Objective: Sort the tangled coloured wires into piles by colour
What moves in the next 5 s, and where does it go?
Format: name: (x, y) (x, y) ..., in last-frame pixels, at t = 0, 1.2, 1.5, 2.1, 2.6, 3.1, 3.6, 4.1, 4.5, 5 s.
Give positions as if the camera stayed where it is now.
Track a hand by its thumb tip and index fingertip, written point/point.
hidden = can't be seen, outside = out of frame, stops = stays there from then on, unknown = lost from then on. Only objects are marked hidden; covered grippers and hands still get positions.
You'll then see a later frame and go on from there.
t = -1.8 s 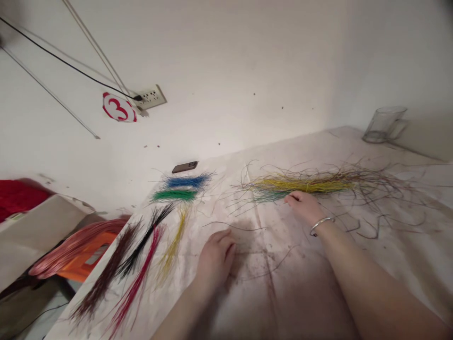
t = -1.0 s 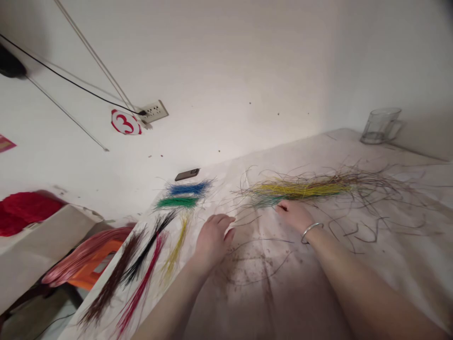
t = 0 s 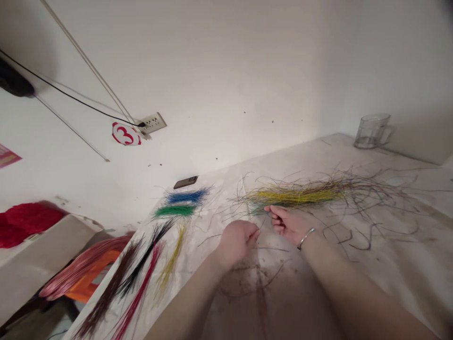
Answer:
left hand: (259, 229)/(253, 240) (224, 287)/(232, 281) (220, 281)/(228, 273) (239, 267)/(239, 248) (241, 254)/(240, 258) (249, 231)/(248, 229) (267, 234)/(268, 227) (269, 218)/(270, 210) (256, 207)/(261, 201) (272, 207)/(265, 207)
right hand: (268, 207)/(265, 212) (286, 201)/(287, 204) (289, 203)/(289, 204) (286, 204)/(287, 205) (285, 204)/(285, 205) (284, 204)/(284, 204) (284, 202)/(284, 202) (282, 200)/(284, 202) (288, 192)/(281, 191) (290, 191)/(281, 191)

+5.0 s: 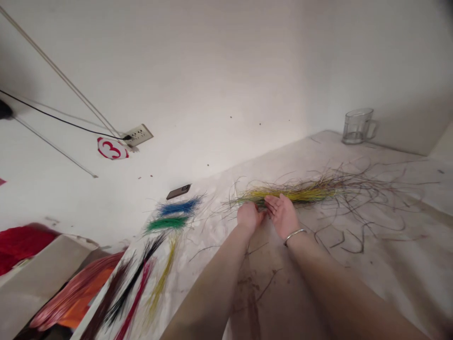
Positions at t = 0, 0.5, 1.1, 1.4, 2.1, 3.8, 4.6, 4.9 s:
thin green wire: (262, 210) (258, 212) (246, 214) (248, 238) (235, 243) (246, 243) hidden hidden
left hand: (265, 212)/(258, 213) (256, 217)/(256, 219) (243, 222)/(242, 213) (243, 249)/(248, 233) (208, 260)/(215, 259) (232, 254)/(232, 257) (262, 199)/(259, 193) (264, 197)/(260, 199)
right hand: (280, 196)/(271, 196) (280, 196)/(271, 199) (249, 211)/(254, 232) (249, 215)/(259, 230) (253, 213)/(263, 226) (268, 204)/(270, 218) (268, 202)/(267, 213) (268, 201)/(267, 213)

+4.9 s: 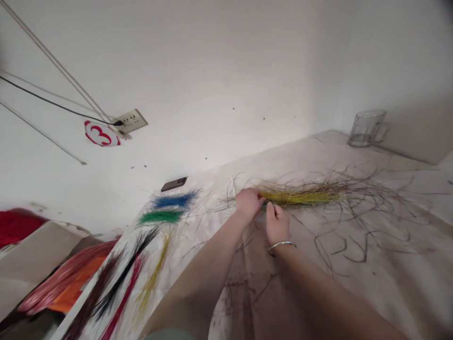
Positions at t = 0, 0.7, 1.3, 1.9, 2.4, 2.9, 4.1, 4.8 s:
thin blue wire: hidden hidden hidden (260, 207) (256, 213) (248, 240) (221, 274) (229, 263)
left hand: (264, 197)/(260, 198) (249, 199)/(251, 200) (251, 208)/(251, 195) (258, 198)/(254, 206) (256, 215)/(259, 215) (249, 248)/(258, 256) (210, 326)/outside (249, 322)/(243, 296)
right hand: (268, 203)/(266, 214) (271, 204)/(271, 219) (271, 205)/(271, 219) (264, 204)/(263, 218) (266, 201)/(261, 205) (254, 215)/(249, 215) (273, 210)/(270, 209) (272, 212)/(269, 210)

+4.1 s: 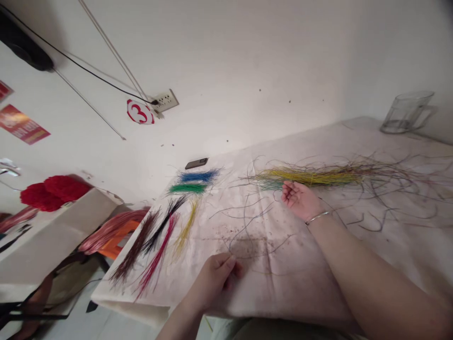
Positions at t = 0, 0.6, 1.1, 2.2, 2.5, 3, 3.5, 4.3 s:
thin blue wire: (245, 227) (251, 221) (255, 217) (255, 214) (256, 214) (251, 217) stops
left hand: (237, 257)/(242, 275) (267, 262)/(262, 245) (256, 221)/(245, 200) (246, 223)/(248, 224) (247, 223)/(250, 222) (238, 213)/(239, 214) (240, 205)/(240, 206) (248, 227)/(246, 217)
right hand: (293, 184)/(290, 181) (292, 185)/(289, 183) (289, 185)/(288, 183) (286, 185)/(286, 184) (285, 185)/(286, 184) (285, 186)/(286, 184) (285, 186)/(286, 185) (282, 184)/(281, 186)

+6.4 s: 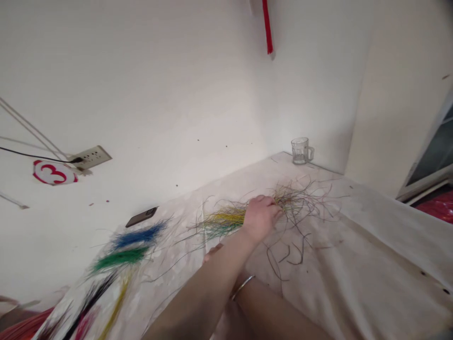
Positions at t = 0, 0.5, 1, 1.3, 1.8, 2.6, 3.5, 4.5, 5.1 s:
long brown wire: (285, 206) (196, 235) outside outside outside outside stops
thin yellow wire: hidden hidden hidden hidden hidden hidden hidden (240, 220) (203, 250)
left hand: (282, 213)/(281, 213) (190, 254)/(201, 258) outside outside outside outside outside outside/(169, 323) (138, 338)/(148, 317)

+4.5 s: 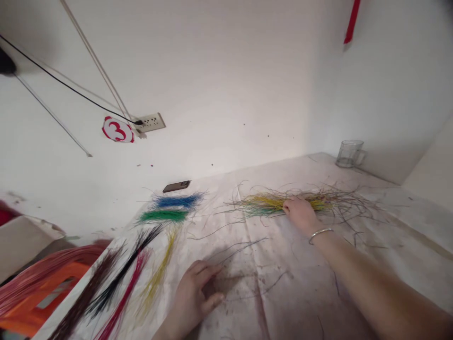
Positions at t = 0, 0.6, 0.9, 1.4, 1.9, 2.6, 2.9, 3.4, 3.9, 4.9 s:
thin yellow wire: (283, 204) (268, 215) (247, 251) (252, 266) (248, 269) (243, 274) stops
thin yellow wire: hidden hidden hidden hidden hidden hidden (286, 208) (291, 205) (286, 230) (265, 325)
left hand: (227, 295)/(225, 270) (214, 270)/(219, 257) (258, 276)/(249, 240) (230, 276)/(235, 280) (210, 279)/(210, 293) (204, 303)/(203, 286) (204, 300)/(208, 296) (204, 301)/(209, 297) (224, 320)/(228, 298) outside
right hand: (285, 207)/(287, 210) (277, 217)/(275, 225) (254, 271)/(256, 283) (289, 250)/(268, 248) (287, 257)/(295, 271) (298, 220)/(296, 222) (289, 208)/(296, 213) (302, 200)/(302, 209) unknown

